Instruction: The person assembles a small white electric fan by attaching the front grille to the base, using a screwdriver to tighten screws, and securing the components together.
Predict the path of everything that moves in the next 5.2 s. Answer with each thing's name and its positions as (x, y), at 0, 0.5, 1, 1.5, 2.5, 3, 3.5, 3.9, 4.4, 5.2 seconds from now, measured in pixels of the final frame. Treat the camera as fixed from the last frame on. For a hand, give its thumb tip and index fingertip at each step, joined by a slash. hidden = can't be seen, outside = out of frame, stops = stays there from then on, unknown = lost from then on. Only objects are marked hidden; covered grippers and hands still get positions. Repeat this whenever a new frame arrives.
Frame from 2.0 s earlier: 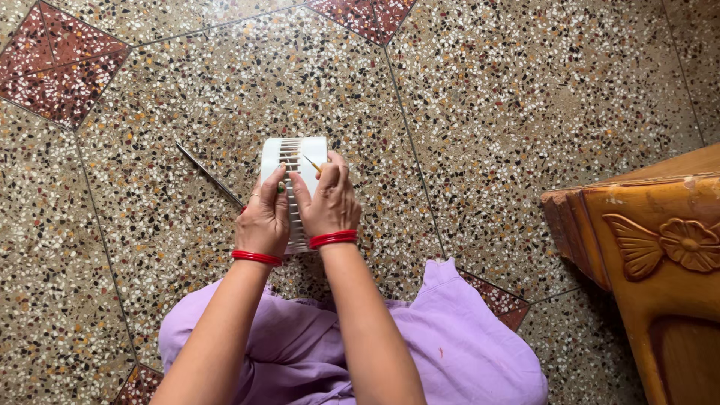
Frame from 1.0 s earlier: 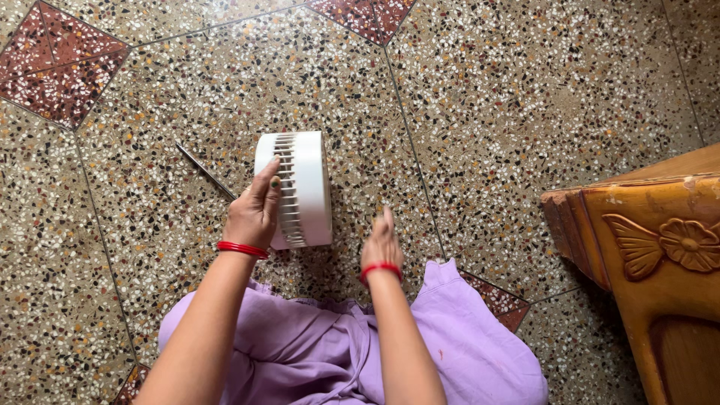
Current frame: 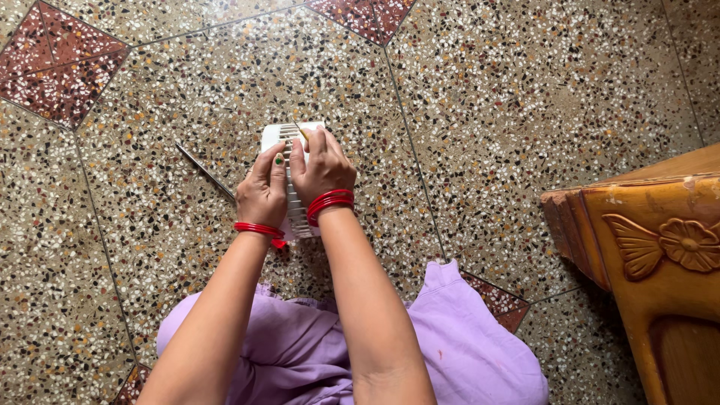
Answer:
white folding electric fan: (294, 180) (294, 182) (302, 191) (320, 198) (321, 199) (322, 199) (321, 180) (330, 161) (333, 153) (314, 148)
small yellow screwdriver: (304, 135) (329, 145) (335, 167) (332, 170) (324, 178) (385, 184) (434, 188) (441, 212) (441, 200) hidden
left hand: (280, 161)/(280, 145) (277, 187)/(276, 161) (292, 175)/(287, 156) (300, 184)/(270, 149) (321, 170)/(310, 147) (309, 194)/(287, 149) (279, 196)/(243, 143) (274, 185)/(246, 146) (283, 176)/(264, 140) (286, 177)/(249, 158)
right hand: (297, 140)/(308, 132) (302, 155)/(330, 153) (315, 185)/(335, 181) (317, 178)/(347, 175) (329, 187)/(333, 174) (346, 187)/(371, 167) (392, 203)/(427, 191) (399, 211)/(436, 207) (394, 211)/(430, 206) (325, 196)/(352, 170)

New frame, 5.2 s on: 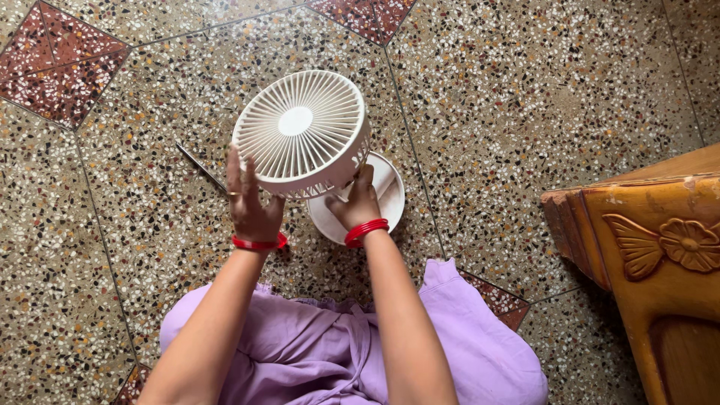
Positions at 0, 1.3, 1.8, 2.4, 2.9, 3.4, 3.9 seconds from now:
white folding electric fan: (315, 149) (353, 146) (376, 148) (385, 146) (330, 134) (328, 149) (324, 145)
small yellow screwdriver: hidden hidden (394, 177) (356, 151) (374, 143) (339, 148) (318, 117)
left hand: (287, 178)/(250, 159) (305, 204)/(261, 152) (322, 204)/(287, 152) (312, 192)/(304, 173) (255, 176)/(278, 156) (263, 190)/(267, 146) (257, 190)/(260, 151)
right hand: (326, 197)/(353, 171) (372, 151)/(365, 152) (383, 155)/(373, 163) (323, 167)/(352, 160) (347, 151)/(369, 161) (337, 155)/(345, 164) (331, 137)/(323, 114)

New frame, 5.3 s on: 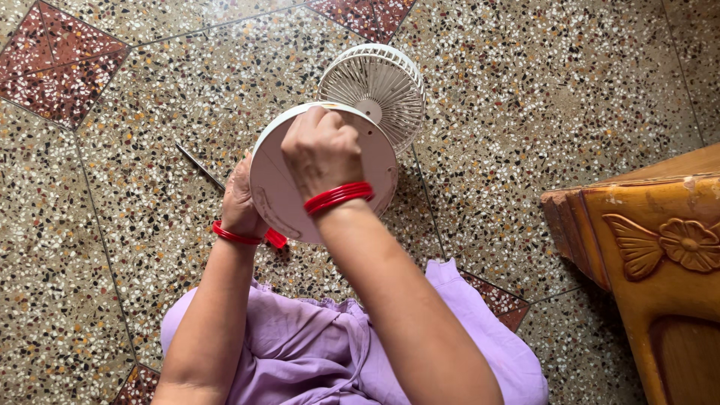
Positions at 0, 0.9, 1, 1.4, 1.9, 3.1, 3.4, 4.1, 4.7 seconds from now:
white folding electric fan: (338, 146) (332, 155) (332, 157) (338, 161) (333, 158) (336, 137) (332, 135) (329, 131) (330, 124)
small yellow screwdriver: hidden hidden hidden (342, 149) hidden (264, 145) (251, 145) (243, 141) (244, 152)
left hand: (240, 161)/(271, 150) (240, 156)/(269, 150) (243, 160)/(270, 154) (252, 157)/(272, 160) (249, 158)/(271, 156) (247, 159)/(290, 148) (243, 154)/(288, 140) (244, 160)/(271, 147) (258, 172)/(279, 144)
right hand: (315, 119)/(322, 131) (344, 120)/(339, 125) (350, 126)/(345, 131) (344, 146)/(344, 138) (349, 124)/(348, 126) (262, 170)/(283, 142) (256, 164)/(274, 139) (246, 158)/(266, 140) (264, 156)/(272, 147)

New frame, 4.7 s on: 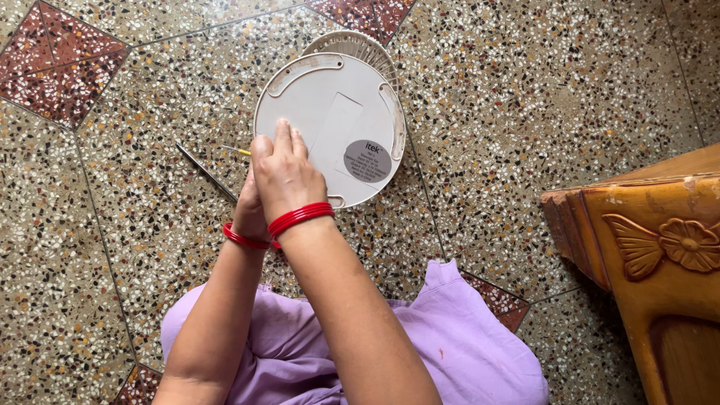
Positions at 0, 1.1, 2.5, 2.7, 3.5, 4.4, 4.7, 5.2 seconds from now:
white folding electric fan: (330, 124) (323, 127) (320, 124) (324, 122) (330, 119) (315, 128) (332, 150) (333, 153)
small yellow screwdriver: (244, 152) (254, 159) (400, 134) (404, 132) hidden (334, 128) (330, 126) (363, 136)
left hand: (258, 172)/(279, 145) (264, 164)/(270, 141) (260, 159)/(276, 138) (272, 161)/(283, 139) (262, 153)/(287, 145) (315, 181)/(303, 155) (281, 163)/(284, 144) (283, 160)/(292, 149)
right hand: (264, 156)/(272, 147) (275, 162)/(273, 147) (385, 142)/(394, 147) (391, 143)/(398, 145) (370, 136)/(385, 119) (338, 137)/(342, 122) (327, 139)/(338, 127) (354, 149)/(365, 136)

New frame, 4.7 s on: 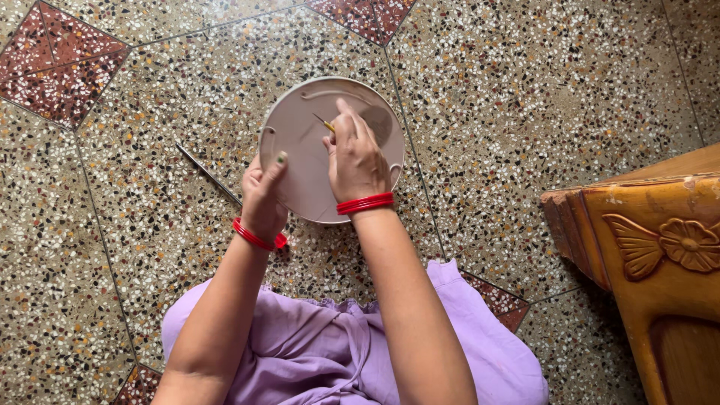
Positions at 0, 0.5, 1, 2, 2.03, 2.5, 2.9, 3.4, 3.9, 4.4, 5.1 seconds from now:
white folding electric fan: (332, 150) (333, 153) (328, 149) (321, 146) (321, 146) (324, 147) (325, 146) (327, 145) (327, 146) (323, 144) (312, 144)
small yellow screwdriver: (330, 126) (363, 136) (365, 137) hidden hidden hidden (287, 142) (297, 142) (307, 166) (284, 165) (352, 158)
left hand: (281, 163)/(284, 144) (283, 160)/(292, 149) (271, 153)/(285, 136) (248, 154)/(278, 141) (250, 154)/(276, 140) (268, 158)/(270, 141) (282, 167)/(274, 146) (274, 160)/(274, 142) (278, 177)/(272, 143) (274, 172)/(276, 153) (255, 150)/(271, 155)
right hand: (327, 139)/(338, 127) (354, 149)/(365, 136) (354, 143)/(367, 158) (301, 137)/(300, 138) (300, 136)/(299, 138) (281, 142)/(288, 147) (263, 160)/(281, 156) (301, 146)/(303, 148) (297, 171)/(303, 166) (286, 186)/(290, 161) (357, 165)/(355, 158)

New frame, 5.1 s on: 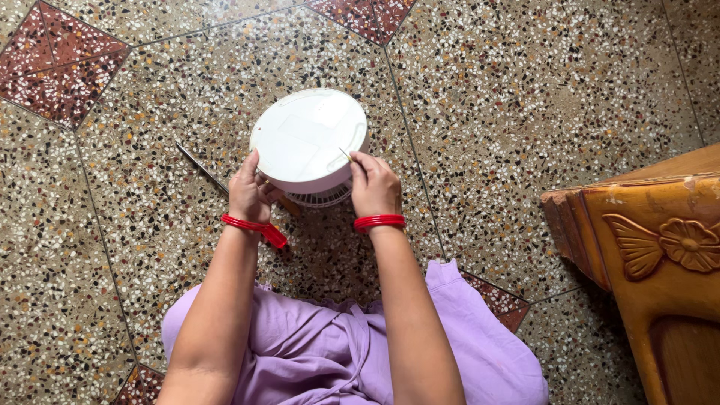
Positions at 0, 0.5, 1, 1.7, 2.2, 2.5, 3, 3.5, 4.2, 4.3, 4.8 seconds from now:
white folding electric fan: (309, 144) (306, 148) (306, 149) (313, 155) (328, 155) (332, 161) stops
small yellow screwdriver: (350, 159) (332, 157) (343, 155) (332, 158) (325, 159) (307, 146) (320, 144) hidden hidden hidden hidden
left hand: (252, 151)/(269, 155) (242, 145)/(262, 149) (242, 144)/(262, 150) (260, 160)/(273, 157) (281, 175)/(278, 160) (287, 182)/(285, 157) (295, 181)/(290, 147) (295, 181)/(290, 147) (298, 174)/(302, 163) stops
right hand: (355, 166)/(353, 158) (341, 167)/(333, 155) (353, 160)/(345, 154) (350, 183)/(353, 184) (331, 166)/(325, 163) (321, 158)/(311, 147) (329, 155)/(323, 142) (338, 152)/(330, 151) (336, 153)/(336, 157) (332, 154)/(334, 158) (340, 150)/(340, 155)

